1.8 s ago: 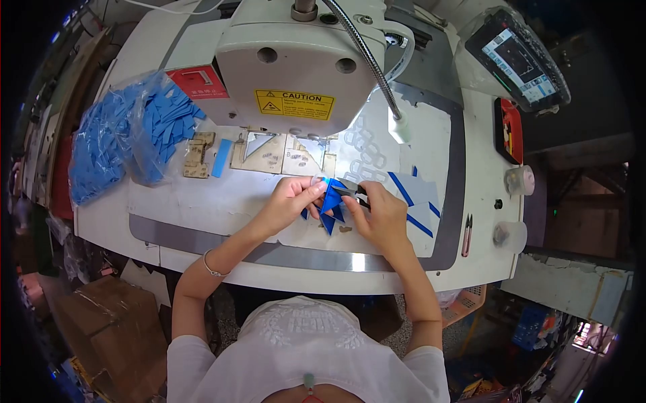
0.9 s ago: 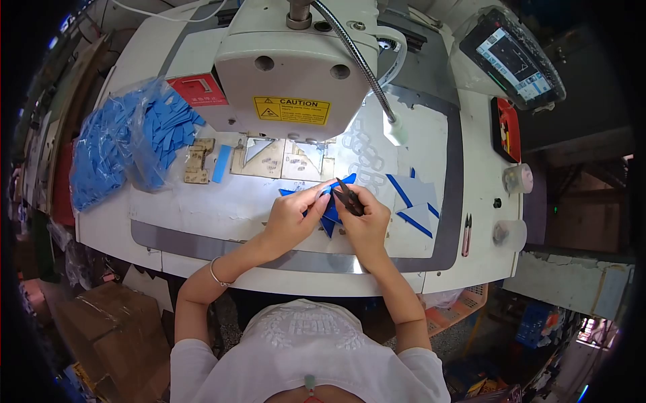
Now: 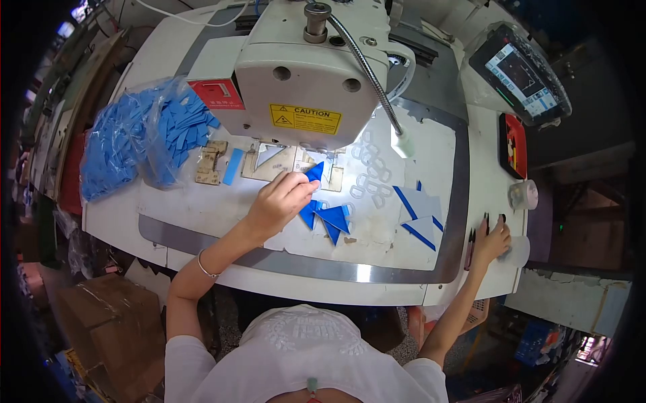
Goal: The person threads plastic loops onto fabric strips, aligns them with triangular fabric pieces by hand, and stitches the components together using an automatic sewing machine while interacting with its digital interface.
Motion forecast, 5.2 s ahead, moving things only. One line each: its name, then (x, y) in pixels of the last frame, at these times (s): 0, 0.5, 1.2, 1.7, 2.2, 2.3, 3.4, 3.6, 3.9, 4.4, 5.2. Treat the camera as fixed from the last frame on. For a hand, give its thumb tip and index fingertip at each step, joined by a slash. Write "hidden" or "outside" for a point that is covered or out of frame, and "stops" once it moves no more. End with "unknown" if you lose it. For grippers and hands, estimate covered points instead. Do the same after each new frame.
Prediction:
blue fabric triangle with loop tab: (315, 172) (309, 170) (326, 164) (326, 165) (325, 165) (326, 165) (324, 160) (325, 158) (325, 157) (314, 156) (312, 155)
left hand: (308, 195)/(314, 186) (314, 201)/(321, 188) (312, 180)/(325, 158) (310, 184)/(326, 162) (309, 187)/(320, 166) (306, 184)/(314, 168) (298, 181)/(305, 168) (274, 180)/(282, 167) (200, 145)/(189, 125) (213, 92)/(216, 63) (231, 176)/(230, 169)
right hand: (488, 219)/(497, 217) (326, 173)/(326, 189) (343, 155)/(350, 144) (337, 161)/(338, 149) (342, 169)/(344, 164) (337, 175)/(342, 169) (313, 192)/(316, 181) (312, 191)/(316, 179) (315, 192)/(319, 180) (310, 189)/(308, 178) (328, 146)/(338, 149)

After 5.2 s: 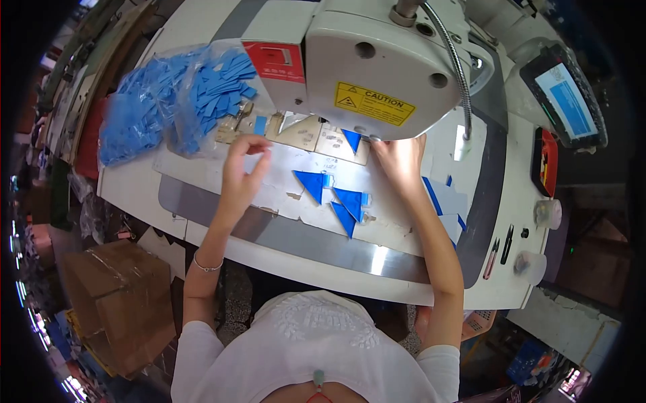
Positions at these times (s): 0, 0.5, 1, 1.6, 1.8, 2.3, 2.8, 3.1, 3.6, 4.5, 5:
blue fabric triangle with loop tab: (352, 139) (381, 178) (367, 187) (360, 184) (352, 181) (342, 180) (358, 204) (365, 206) stops
light blue fabric strip: (260, 125) (260, 125) (260, 125) (260, 125) (260, 125) (260, 125) (260, 125) (260, 125) (269, 149) (270, 165) (328, 168)
left hand: (268, 152)/(267, 145) (358, 184)/(370, 175) (361, 180)/(374, 174) (342, 149)/(393, 188) (330, 146)/(386, 181) (321, 147)/(376, 177) (358, 204)/(371, 190) (288, 153)/(281, 139) (264, 151)/(258, 134) (276, 170)/(266, 162) (323, 174)/(321, 165)
right hand: (373, 133)/(382, 137) (404, 186)/(403, 193) (439, 182)/(431, 182) (528, 93)/(549, 83) (528, 90)/(549, 79) (526, 90)/(547, 79) (525, 90)/(547, 78) (527, 92)/(548, 81) (423, 205)/(429, 204) (363, 138)/(367, 134) (384, 166)/(382, 157)

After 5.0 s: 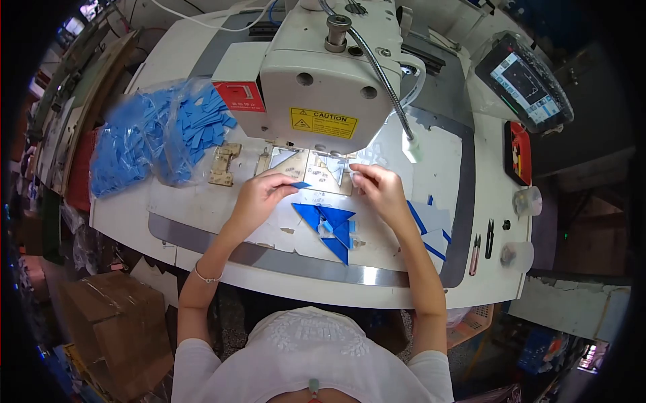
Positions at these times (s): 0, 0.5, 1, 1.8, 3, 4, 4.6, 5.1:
light blue fabric strip: (298, 185) (348, 197) (351, 193) (417, 227) (361, 197) (337, 161) (337, 160) (346, 156)
clear plastic loop: (353, 173) (348, 200) (345, 195) (398, 228) (366, 202) (350, 164) (352, 163) hidden
blue fabric triangle with grey back: (428, 217) (428, 217) (428, 217) (428, 217) (371, 193) (333, 170) (334, 171) (340, 170)
left hand: (296, 193)/(294, 185) (334, 198)/(337, 196) (338, 200)/(345, 185) (378, 217)/(387, 213) (341, 212)/(334, 200) (338, 205)/(338, 176) (335, 191)/(339, 163) (338, 187)/(343, 162)
right hand: (352, 180)/(350, 172) (353, 197)/(345, 193) (351, 196)/(353, 193) (394, 231)/(393, 229) (364, 203)/(361, 200) (343, 167)/(353, 171) (345, 165)/(355, 167) (349, 172)/(356, 160)

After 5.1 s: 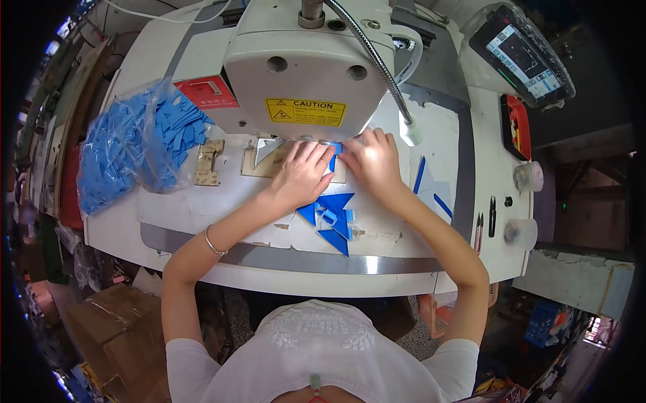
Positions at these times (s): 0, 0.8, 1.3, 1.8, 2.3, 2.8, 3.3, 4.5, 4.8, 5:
light blue fabric strip: (336, 147) (322, 146) hidden hidden hidden hidden hidden hidden hidden hidden
blue fabric triangle with grey back: (331, 158) (326, 156) (329, 162) (330, 153) (330, 150) (317, 151) (312, 149) (321, 149) (320, 148) (352, 146)
left hand: (331, 175)/(334, 148) (316, 181)/(321, 158) (311, 176)/(323, 148) (309, 177)/(320, 150) (310, 173)/(323, 148) (301, 172)/(311, 148) (293, 173)/(304, 148) (220, 163)/(225, 155) (180, 151)/(181, 137) (186, 144)/(189, 128)
right hand: (341, 158)/(347, 144) (345, 165)/(330, 148) (341, 174)/(330, 151) (336, 188)/(330, 162) (337, 185)/(330, 161) (327, 182)/(320, 160) (321, 176)/(316, 157) (342, 180)/(346, 172) (334, 141)/(343, 130) (361, 144)/(367, 143)

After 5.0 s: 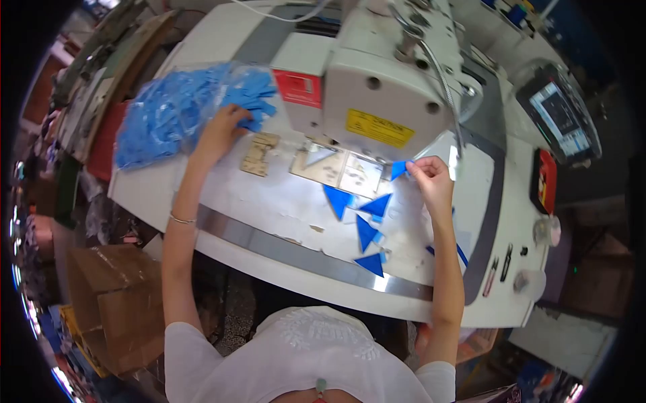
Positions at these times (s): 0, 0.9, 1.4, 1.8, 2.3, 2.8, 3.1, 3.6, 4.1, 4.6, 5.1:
blue fabric triangle with grey back: (398, 169) (394, 246) stops
light blue fabric strip: (245, 123) (352, 198) (377, 210) (385, 203) (398, 222) (470, 230) (459, 210) (393, 200) (397, 183) (370, 162) (377, 166)
clear plastic loop: hidden (376, 209) (372, 205) (390, 207) (405, 226) (470, 237) (460, 218) (402, 205) (405, 188) (379, 166) (386, 169)
blue fabric triangle with grey back: (453, 227) (453, 227) (453, 227) (453, 227) (453, 227) (449, 232) (434, 209) (394, 204) (397, 185) (373, 171) (374, 174)
left hand: (242, 129)/(249, 115) (327, 177)/(331, 185) (364, 198)/(368, 198) (387, 210)/(392, 195) (396, 220)/(403, 199) (450, 226)/(454, 215) (426, 205)/(425, 198) (376, 209)/(372, 202) (366, 177)/(373, 165) (366, 203)/(373, 179) (368, 200)/(375, 180)
right hand: (406, 170)/(411, 170) (387, 205)/(380, 204) (380, 206)/(376, 205) (391, 207)/(398, 209) (402, 227)/(401, 220) (473, 235)/(468, 233) (465, 216)/(460, 215) (403, 203)/(398, 202) (405, 186)/(401, 185) (379, 166)/(377, 164) (382, 168)/(389, 174)

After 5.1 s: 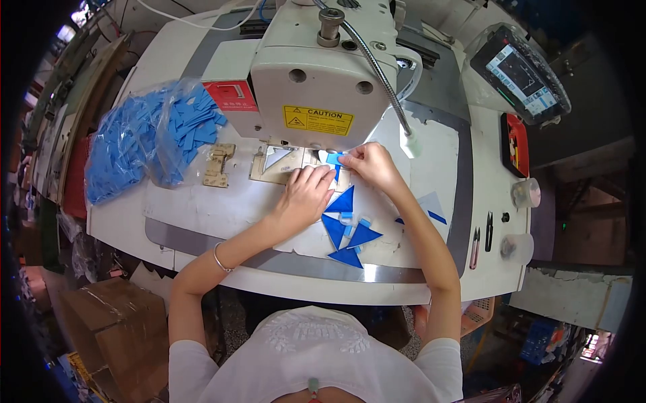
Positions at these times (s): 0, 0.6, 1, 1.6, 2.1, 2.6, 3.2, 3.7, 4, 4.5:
blue fabric triangle with grey back: (332, 166) (333, 167) (335, 168) (335, 169) (330, 165) (336, 161) (338, 160) (320, 159) stops
left hand: (331, 194)/(334, 172) (327, 187)/(333, 168) (330, 183)/(336, 161) (327, 183)/(336, 162) (310, 177)/(321, 162) (314, 181)/(329, 158) (316, 181)/(331, 158) (302, 176)/(314, 154) (299, 179)/(313, 157) (295, 163)/(309, 149)
right hand: (340, 159)/(349, 164) (341, 161)/(349, 160) (346, 162)/(358, 150) (343, 147)/(341, 137) (350, 179)/(334, 161) (341, 198)/(334, 172) (346, 194)/(335, 172) (332, 189)/(325, 169) (333, 187)/(324, 169) (335, 171)/(332, 161)

